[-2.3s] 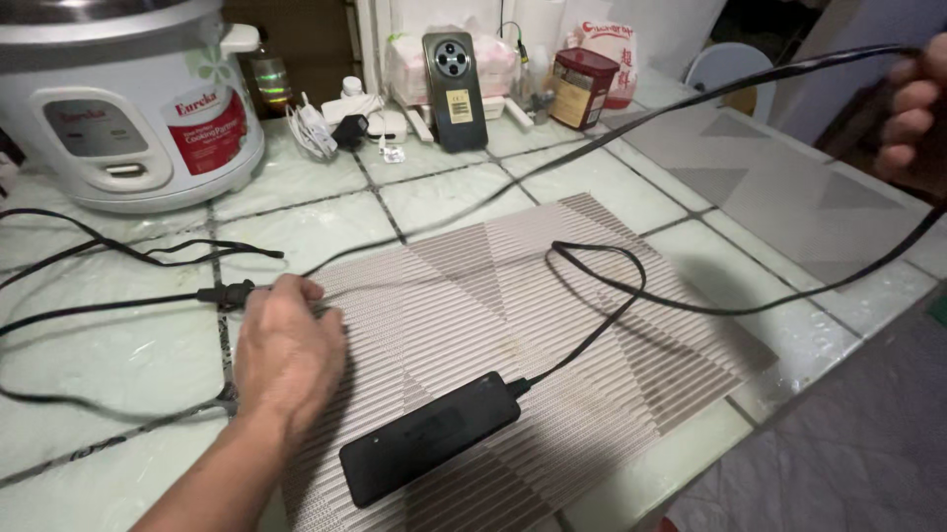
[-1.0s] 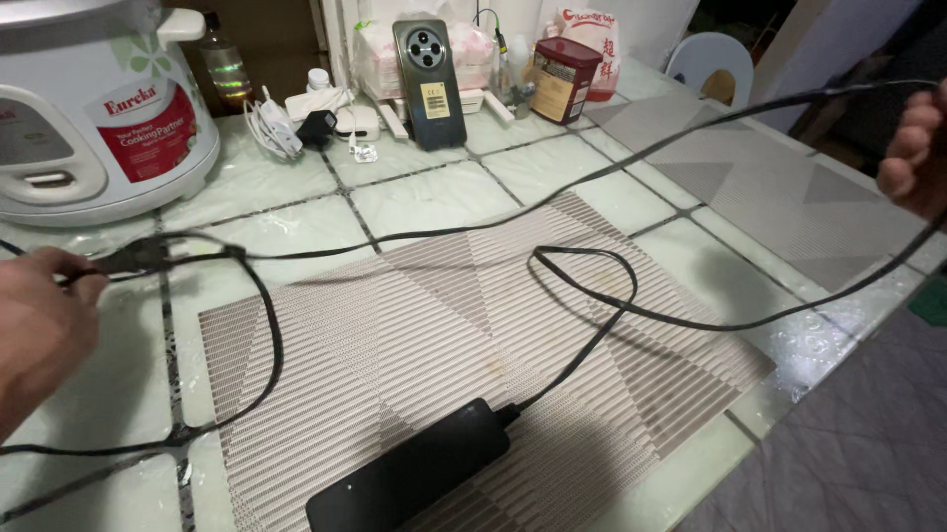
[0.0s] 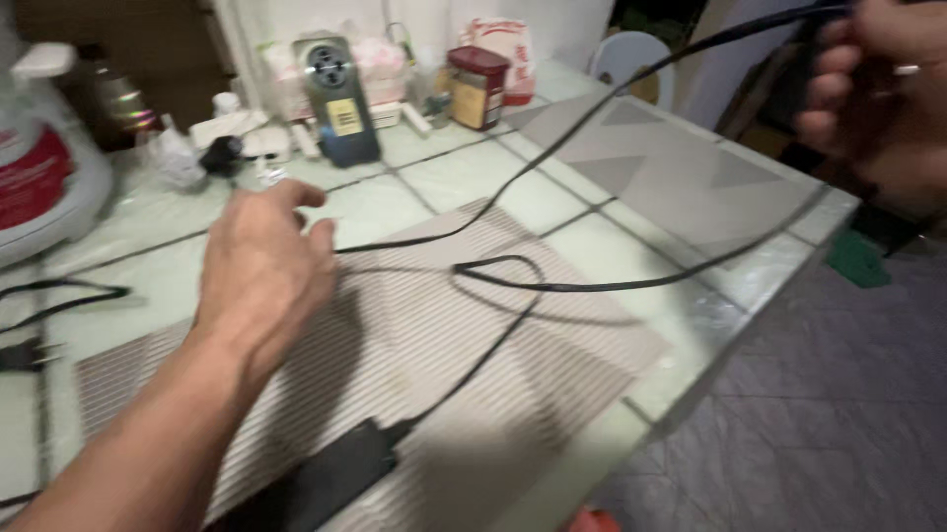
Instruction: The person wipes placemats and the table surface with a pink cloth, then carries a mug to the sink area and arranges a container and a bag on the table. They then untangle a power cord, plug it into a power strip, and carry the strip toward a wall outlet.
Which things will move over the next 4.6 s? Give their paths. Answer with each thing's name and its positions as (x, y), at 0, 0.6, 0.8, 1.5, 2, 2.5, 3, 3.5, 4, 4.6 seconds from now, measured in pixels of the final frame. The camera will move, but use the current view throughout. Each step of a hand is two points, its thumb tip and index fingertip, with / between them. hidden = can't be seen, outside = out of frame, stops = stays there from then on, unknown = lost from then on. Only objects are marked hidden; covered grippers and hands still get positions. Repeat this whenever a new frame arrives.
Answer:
black and white power strip with black cord: (314, 482) (621, 425) (657, 413) (551, 398) (503, 391) (410, 415) (443, 381) (582, 272) (881, 170) outside
left hand: (323, 232)/(312, 205) (795, 224)/(740, 174) (899, 191)/(830, 178) unknown
right hand: (849, 11)/(829, 44) (887, 51)/(864, 78) (885, 64)/(854, 82) (809, 179)/(718, 229) (820, 81)/(790, 78) (688, 105)/(667, 101) (633, 153)/(609, 157) (665, 131)/(650, 147) (916, 90)/(882, 124) outside

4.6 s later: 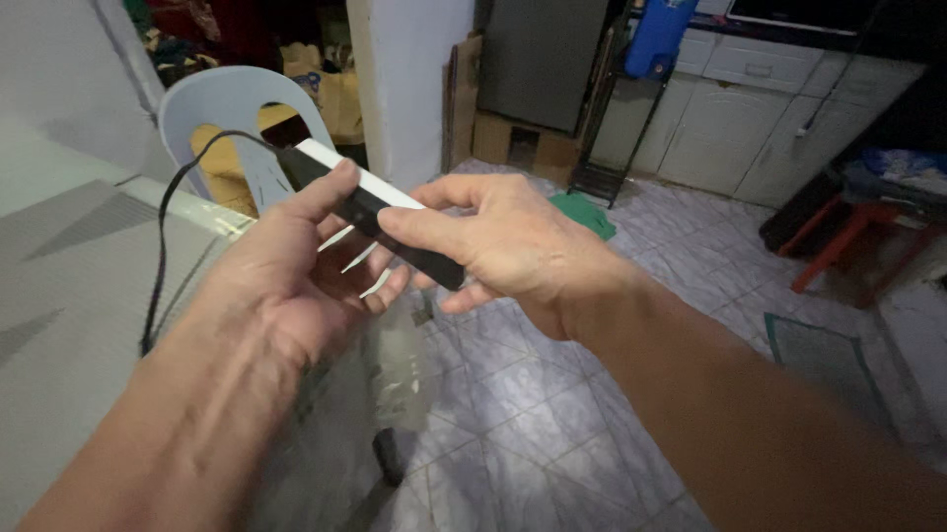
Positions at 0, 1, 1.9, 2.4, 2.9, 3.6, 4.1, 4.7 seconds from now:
black and white power strip with black cord: (377, 211) (546, 48) (647, 50) (692, 32) (746, 39) (779, 38) (753, 37) outside
left hand: (343, 167)/(358, 195) (536, 34)/(536, 55) (637, 50)/(632, 67) (667, 25)/(668, 47) (709, 42)/(713, 60) (741, 53)/(747, 74) (754, 45)/(749, 69) (676, 21)/(641, 12)
right hand: (388, 214)/(394, 227) (589, 61)/(578, 87) (686, 48)/(672, 65) (726, 29)/(716, 44) (777, 36)/(767, 48) (801, 35)/(793, 46) (785, 17)/(769, 35) outside

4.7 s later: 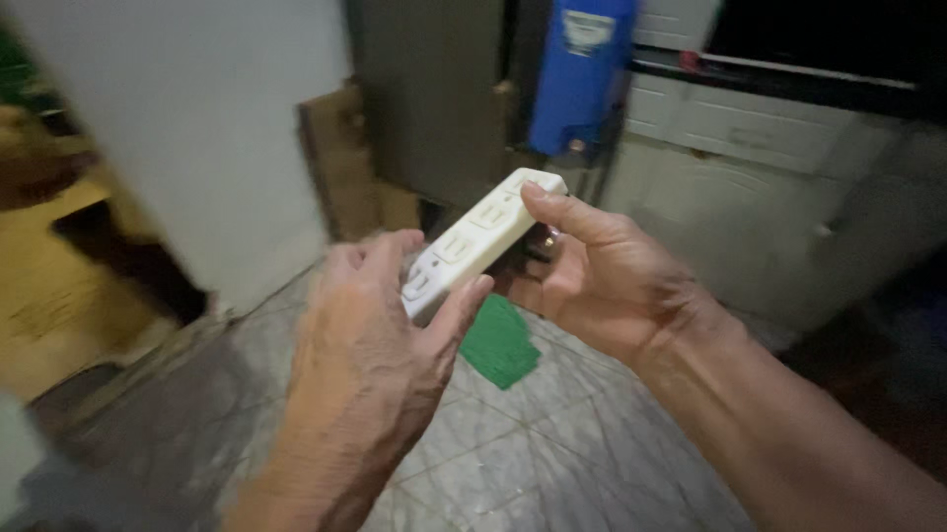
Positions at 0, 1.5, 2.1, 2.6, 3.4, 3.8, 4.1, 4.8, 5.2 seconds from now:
black and white power strip with black cord: (476, 241) outside hidden hidden hidden hidden hidden hidden hidden
left hand: (477, 285)/(414, 241) outside outside outside unknown
right hand: (533, 187)/(501, 190) outside outside outside outside outside outside (57, 203)/(53, 222) (146, 155)/(147, 170)

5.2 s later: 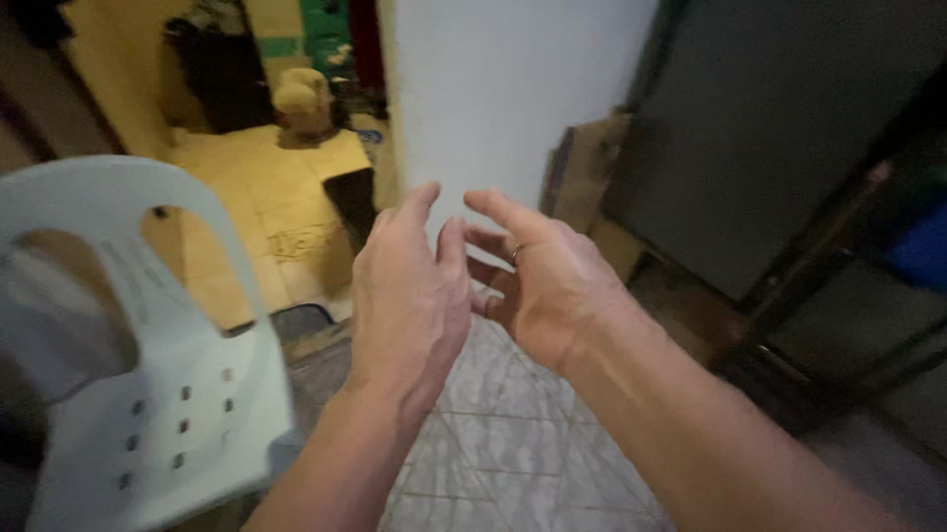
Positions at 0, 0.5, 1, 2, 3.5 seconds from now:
left hand: (453, 219)/(427, 185) (471, 169)/(475, 157) (530, 107)/(527, 95) (648, 23)/(643, 29) outside
right hand: (492, 192)/(465, 199) (500, 153)/(477, 163) (575, 104)/(546, 119) (681, 8)/(649, 35) outside

